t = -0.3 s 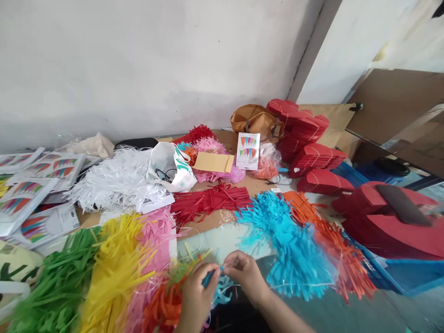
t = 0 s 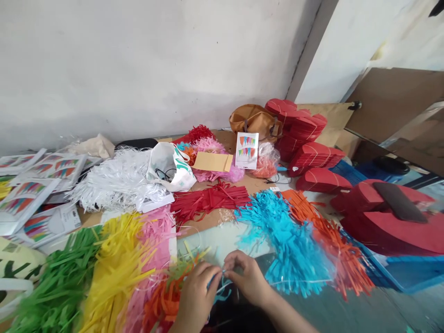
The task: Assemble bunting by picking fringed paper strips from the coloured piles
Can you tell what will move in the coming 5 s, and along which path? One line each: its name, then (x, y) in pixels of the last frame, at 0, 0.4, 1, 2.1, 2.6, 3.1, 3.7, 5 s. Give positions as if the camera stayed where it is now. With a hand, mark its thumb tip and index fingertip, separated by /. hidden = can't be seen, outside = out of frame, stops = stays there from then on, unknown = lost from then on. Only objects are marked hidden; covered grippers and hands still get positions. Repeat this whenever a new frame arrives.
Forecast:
blue fringed paper tassel: (221, 290) (221, 290) (234, 285) (246, 276) hidden hidden (222, 297) hidden
white bunting string: (291, 282) (293, 282) (302, 277) (317, 273) (301, 275) (276, 277) (261, 260) hidden
left hand: (220, 272)/(223, 271) (222, 275)/(223, 269) (239, 262)/(238, 260) (265, 260)/(264, 260) unknown
right hand: (226, 274)/(226, 266) (227, 273)/(227, 274) (241, 259)/(240, 264) (269, 257)/(264, 259) (342, 247)/(339, 252) (296, 248)/(293, 252) (229, 269)/(229, 274) (224, 208)/(223, 208)

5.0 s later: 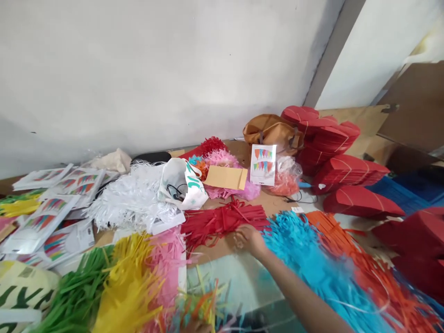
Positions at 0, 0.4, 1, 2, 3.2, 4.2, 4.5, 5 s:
red fringed paper strip: hidden (225, 219) (224, 216) (240, 259) (245, 266) (247, 263) stops
right hand: (240, 233)/(239, 232) (227, 217)/(229, 220) (225, 210)/(229, 214) (287, 252)/(284, 246) (254, 262)/(255, 267) (256, 274)/(254, 272) (254, 271)/(251, 264) (254, 261)/(256, 264)

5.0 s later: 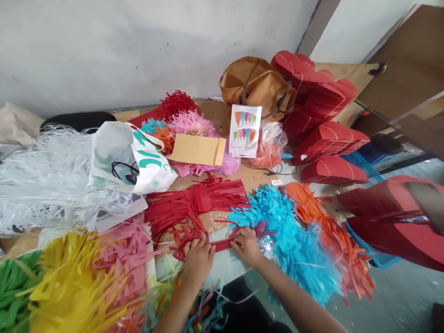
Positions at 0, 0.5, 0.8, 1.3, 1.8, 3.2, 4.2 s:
left hand: (212, 244)/(211, 251) (211, 243)/(212, 243) (215, 252)/(218, 244) (211, 255)/(217, 253) (210, 249)/(210, 253) (213, 251)/(217, 253) (218, 250)/(222, 250)
right hand: (232, 242)/(233, 244) (232, 239)/(233, 238) (225, 247)/(224, 247) (230, 244)/(230, 248) (235, 240)/(237, 243) (228, 244)/(228, 245) (224, 244)/(227, 247)

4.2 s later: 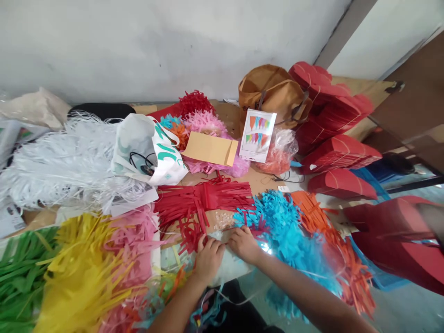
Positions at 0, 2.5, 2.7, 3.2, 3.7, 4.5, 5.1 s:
red fringed paper strip: (223, 243) (201, 301) (198, 317) (200, 324) (199, 309) (223, 300) (235, 318)
white bunting string: (243, 302) (243, 302) (243, 302) (243, 302) (291, 282) (294, 274) (294, 275)
left hand: (221, 247)/(225, 247) (197, 326)/(198, 320) outside outside outside outside outside
right hand: (228, 242)/(230, 246) (204, 319)/(204, 312) outside outside outside outside outside

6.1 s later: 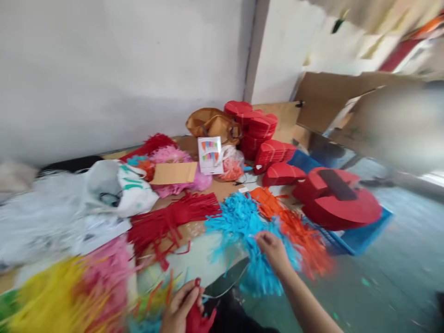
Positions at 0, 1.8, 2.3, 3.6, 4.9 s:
red fringed paper strip: (198, 314) outside stops
pink fringed paper strip: hidden hidden (96, 324) (165, 256) (174, 270)
white bunting string: (232, 281) hidden hidden hidden (260, 241)
left hand: (196, 291)/(196, 287) outside/(98, 328) outside (159, 255)/(157, 265) (163, 287)/(177, 270)

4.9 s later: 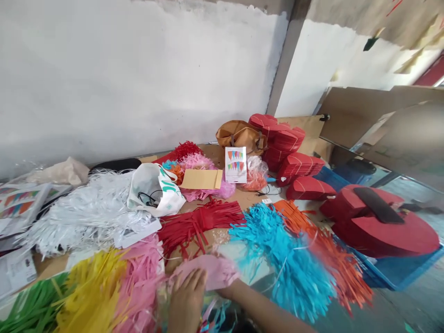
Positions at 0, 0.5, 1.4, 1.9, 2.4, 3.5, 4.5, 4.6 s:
pink fringed paper strip: (207, 271) (240, 278) (228, 271) (233, 270) (231, 269) stops
left hand: (198, 286)/(210, 271) (232, 289)/(236, 282) (217, 269)/(217, 271) (221, 273)/(225, 271) (221, 280)/(227, 272) (216, 266)/(218, 273) (220, 270)/(223, 271) (218, 272)/(223, 274)

